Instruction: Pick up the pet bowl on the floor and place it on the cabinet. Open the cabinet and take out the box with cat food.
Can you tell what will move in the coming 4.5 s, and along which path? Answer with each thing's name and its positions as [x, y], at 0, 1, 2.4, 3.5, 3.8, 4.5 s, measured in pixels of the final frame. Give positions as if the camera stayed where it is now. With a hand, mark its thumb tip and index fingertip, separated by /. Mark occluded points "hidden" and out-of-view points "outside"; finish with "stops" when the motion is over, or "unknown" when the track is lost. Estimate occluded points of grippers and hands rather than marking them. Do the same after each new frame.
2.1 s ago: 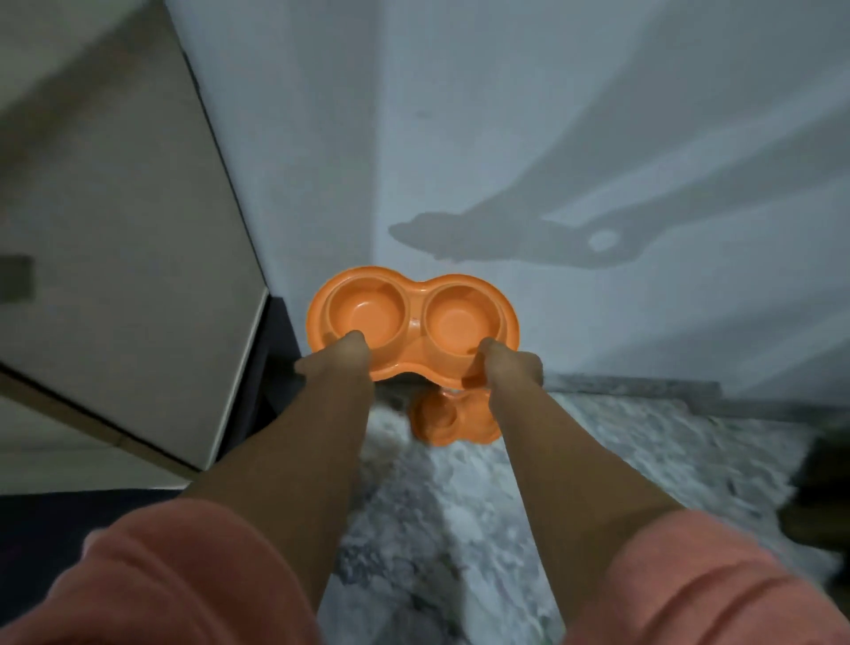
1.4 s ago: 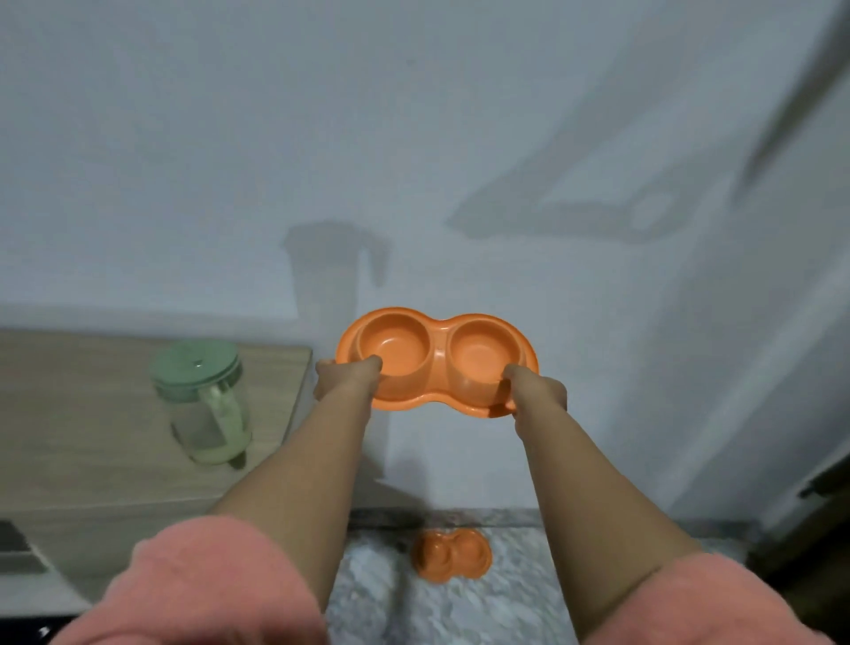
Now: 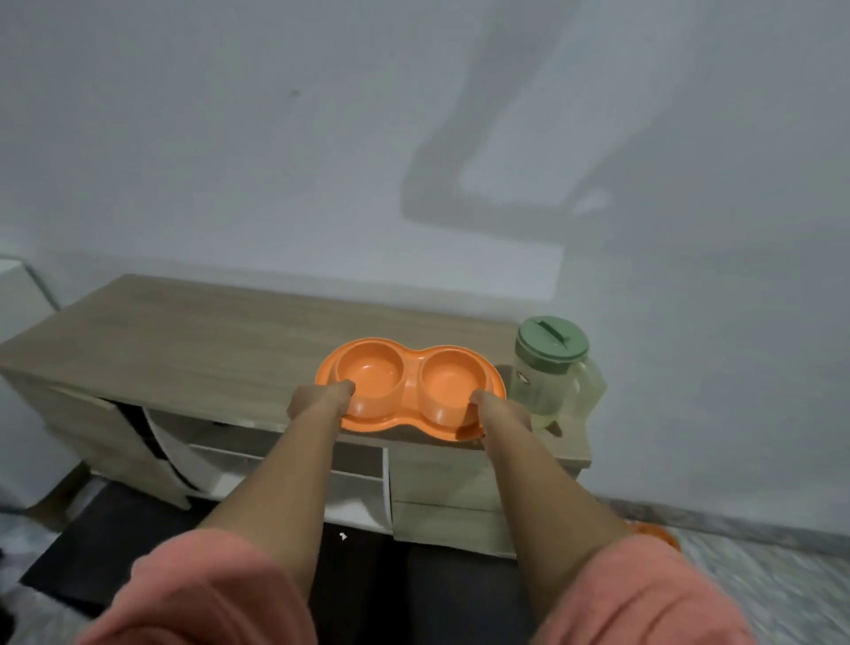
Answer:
wooden cabinet door: [465, 503] [465, 503] [479, 503] [577, 595] [588, 599] [616, 607]
left hand: [350, 386]/[336, 401] [374, 379]/[353, 400] [326, 466]/[340, 412] [379, 483]/[373, 427] [404, 488]/[383, 441] [434, 480]/[409, 447]
right hand: [466, 394]/[480, 409] [464, 388]/[483, 410] [361, 492]/[378, 465] [542, 576]/[599, 549] [558, 574]/[614, 547] [495, 498]/[535, 488]

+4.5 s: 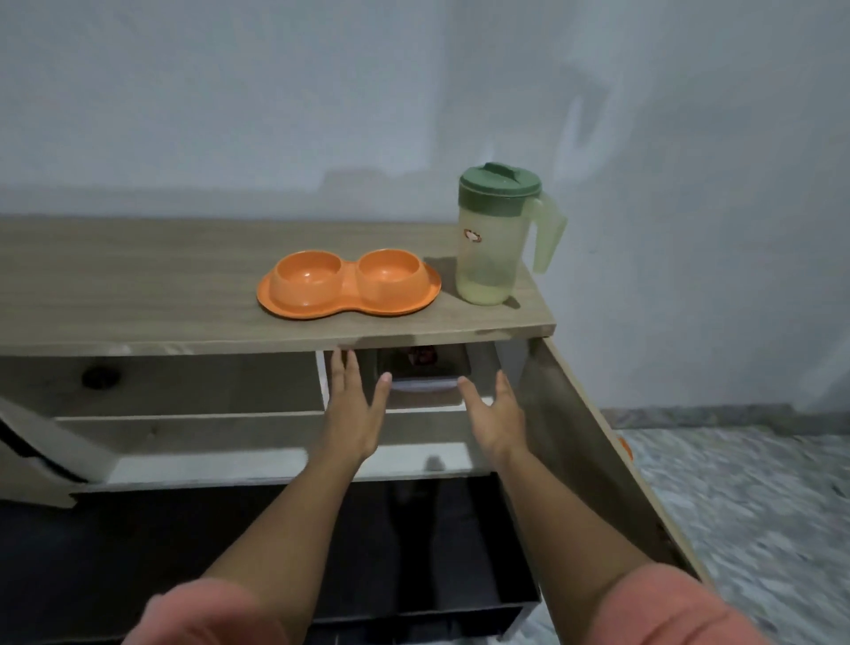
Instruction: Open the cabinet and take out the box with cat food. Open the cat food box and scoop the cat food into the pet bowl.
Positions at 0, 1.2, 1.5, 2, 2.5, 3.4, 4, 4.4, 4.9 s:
clear plastic cat food box: [424, 390] [420, 385] [423, 385] [423, 412] [412, 394] [348, 165] [357, 245] [354, 246] [362, 266]
clear lid with blue label: [424, 362] [423, 353] [424, 353] [422, 383] [410, 355] [344, 115] [353, 207] [348, 210] [355, 230]
left hand: [385, 372]/[349, 346] [385, 372]/[381, 378] [384, 370]/[394, 375] [371, 403]/[376, 401] [325, 372]/[350, 379] [269, 104]/[300, 145] [301, 214]/[315, 229] [301, 202]/[313, 224] [298, 202]/[297, 220]
right hand: [459, 376]/[501, 365] [446, 377]/[470, 375] [446, 376]/[462, 375] [452, 402]/[467, 404] [451, 374]/[471, 379] [371, 108]/[384, 137] [364, 199]/[373, 209] [379, 200]/[383, 215] [402, 199]/[410, 214]

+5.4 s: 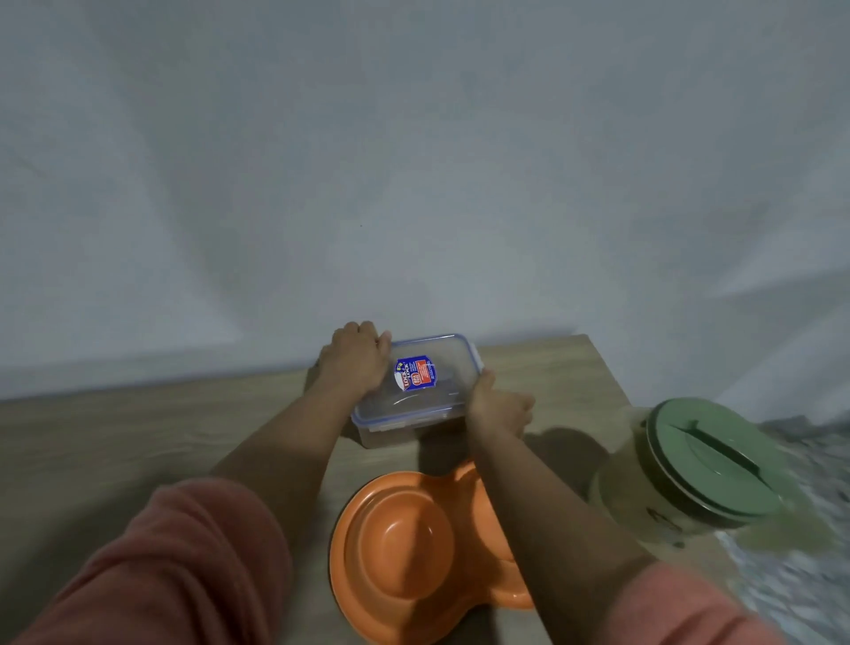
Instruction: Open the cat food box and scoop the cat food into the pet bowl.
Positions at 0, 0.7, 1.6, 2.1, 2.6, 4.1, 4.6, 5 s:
clear plastic cat food box: [417, 402] [423, 410] [445, 379] [445, 379] [445, 379] [379, 385] [319, 479] [288, 511]
clear lid with blue label: [414, 376] [419, 377] [293, 346] [221, 477] [222, 487] [187, 501] stops
metal spoon: hidden hidden hidden [389, 404] [389, 404] [389, 404] [389, 404] [304, 548]
left hand: [382, 331]/[365, 337] [410, 350]/[399, 318] [239, 295]/[226, 317] [159, 474]/[170, 484] [168, 484]/[175, 494] [327, 398]/[330, 398] [221, 604]/[283, 559] outside/[260, 616]
right hand: [491, 370]/[517, 398] [442, 390]/[446, 402] [340, 336]/[370, 340] [237, 437]/[263, 452] [241, 451]/[262, 456] [468, 393]/[458, 395] [416, 476]/[418, 511] [329, 601]/[283, 588]

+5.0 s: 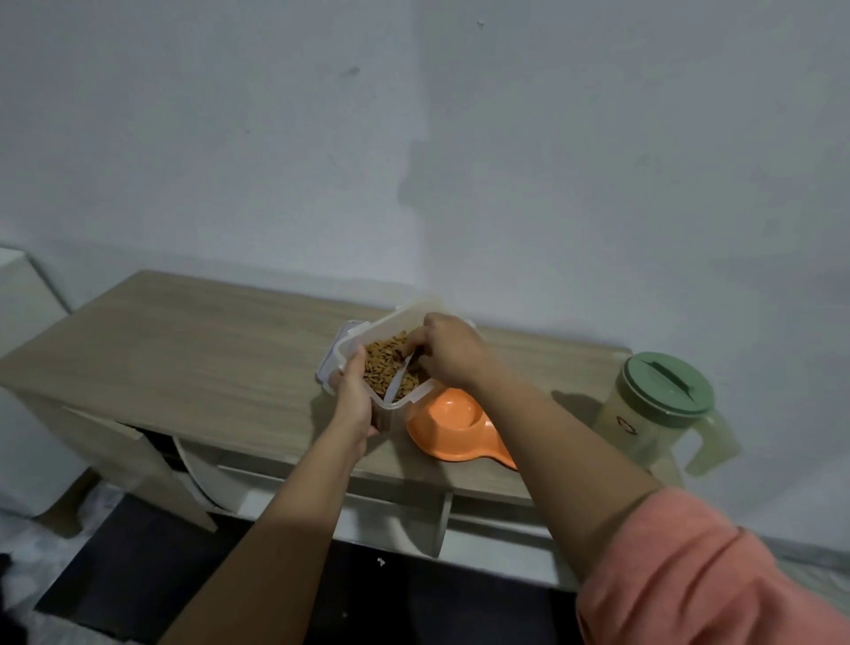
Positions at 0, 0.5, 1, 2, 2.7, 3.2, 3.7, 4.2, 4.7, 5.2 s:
clear plastic cat food box: [393, 364] [398, 362] [401, 350] [400, 358] [365, 367] [372, 367] [381, 369] [400, 368] [389, 372] [365, 372]
metal spoon: [401, 374] [428, 315] [446, 323] [447, 337] [487, 354] [485, 320] [434, 330] [441, 352] [446, 343] [490, 349]
left hand: [362, 346]/[387, 360] [360, 351]/[351, 365] [361, 351]/[344, 365] [368, 359]/[365, 361] [343, 374]/[323, 393] [350, 377]/[327, 392] [355, 380]/[332, 395] [372, 362]/[351, 381] [364, 376]/[341, 394] [344, 380]/[320, 398]
right hand: [422, 350]/[403, 344] [420, 297]/[419, 306] [469, 274]/[451, 306] [490, 309]/[470, 325] [519, 319]/[503, 337] [517, 287]/[498, 303] [459, 303]/[445, 316] [468, 323]/[452, 341] [489, 319]/[470, 333] [525, 322]/[506, 339]

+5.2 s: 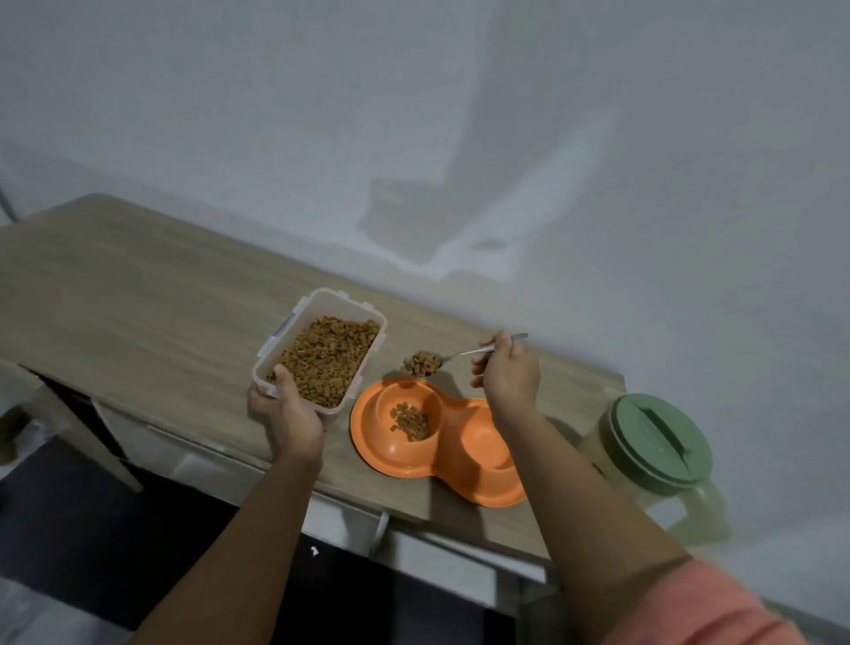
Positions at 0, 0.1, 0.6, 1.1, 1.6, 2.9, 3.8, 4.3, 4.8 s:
clear plastic cat food box: [321, 352] [323, 353] [333, 356] [335, 360] [346, 358] [334, 350] [317, 365] [343, 359] [421, 346]
metal spoon: [465, 352] [452, 369] [435, 303] [399, 342] [408, 351] [448, 361] [326, 373] [456, 314] [456, 314]
left hand: [279, 365]/[254, 378] [281, 364]/[260, 378] [286, 361]/[269, 377] [282, 364]/[262, 375] [295, 359]/[274, 371] [291, 357]/[272, 369] [262, 366]/[276, 387] [294, 353]/[313, 371] [378, 316]/[401, 333]
right hand: [507, 332]/[480, 349] [473, 344]/[456, 360] [463, 284]/[443, 290] [419, 319]/[400, 337] [444, 333]/[419, 349] [461, 334]/[454, 347] [319, 395]/[302, 366] [381, 354]/[375, 321] [487, 344]/[475, 358]

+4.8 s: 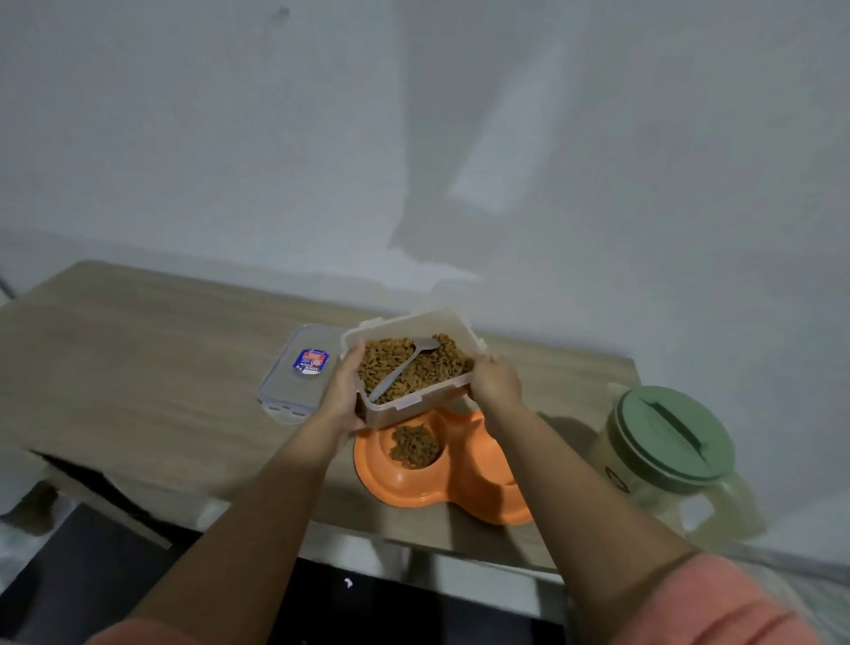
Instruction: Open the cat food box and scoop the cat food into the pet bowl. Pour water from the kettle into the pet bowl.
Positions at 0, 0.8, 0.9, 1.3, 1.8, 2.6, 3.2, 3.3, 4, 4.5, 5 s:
clear plastic cat food box: [413, 367] [454, 334] stops
pitcher with green lid: [657, 452] [657, 452] [657, 452] [657, 452] [657, 452] [647, 469] [612, 456] [608, 457] [598, 450] [598, 444] [608, 460]
left hand: [363, 344]/[391, 356] [417, 307]/[415, 316] [417, 304]/[418, 315] [408, 281]/[415, 311] [387, 306]/[394, 325] [479, 533]/[462, 513] [446, 568]/[451, 502] [447, 567]/[450, 503] [440, 573]/[452, 502] [433, 579]/[451, 502] [442, 568]/[449, 503]
right hand: [481, 355]/[469, 372] [507, 340]/[495, 351] [506, 336]/[493, 349] [511, 328]/[507, 345] [544, 302]/[566, 309] [726, 487]/[739, 478] [666, 453]/[670, 435] [656, 441]/[655, 421] [606, 428]/[587, 399] [605, 416]/[579, 387] [642, 439]/[634, 416]

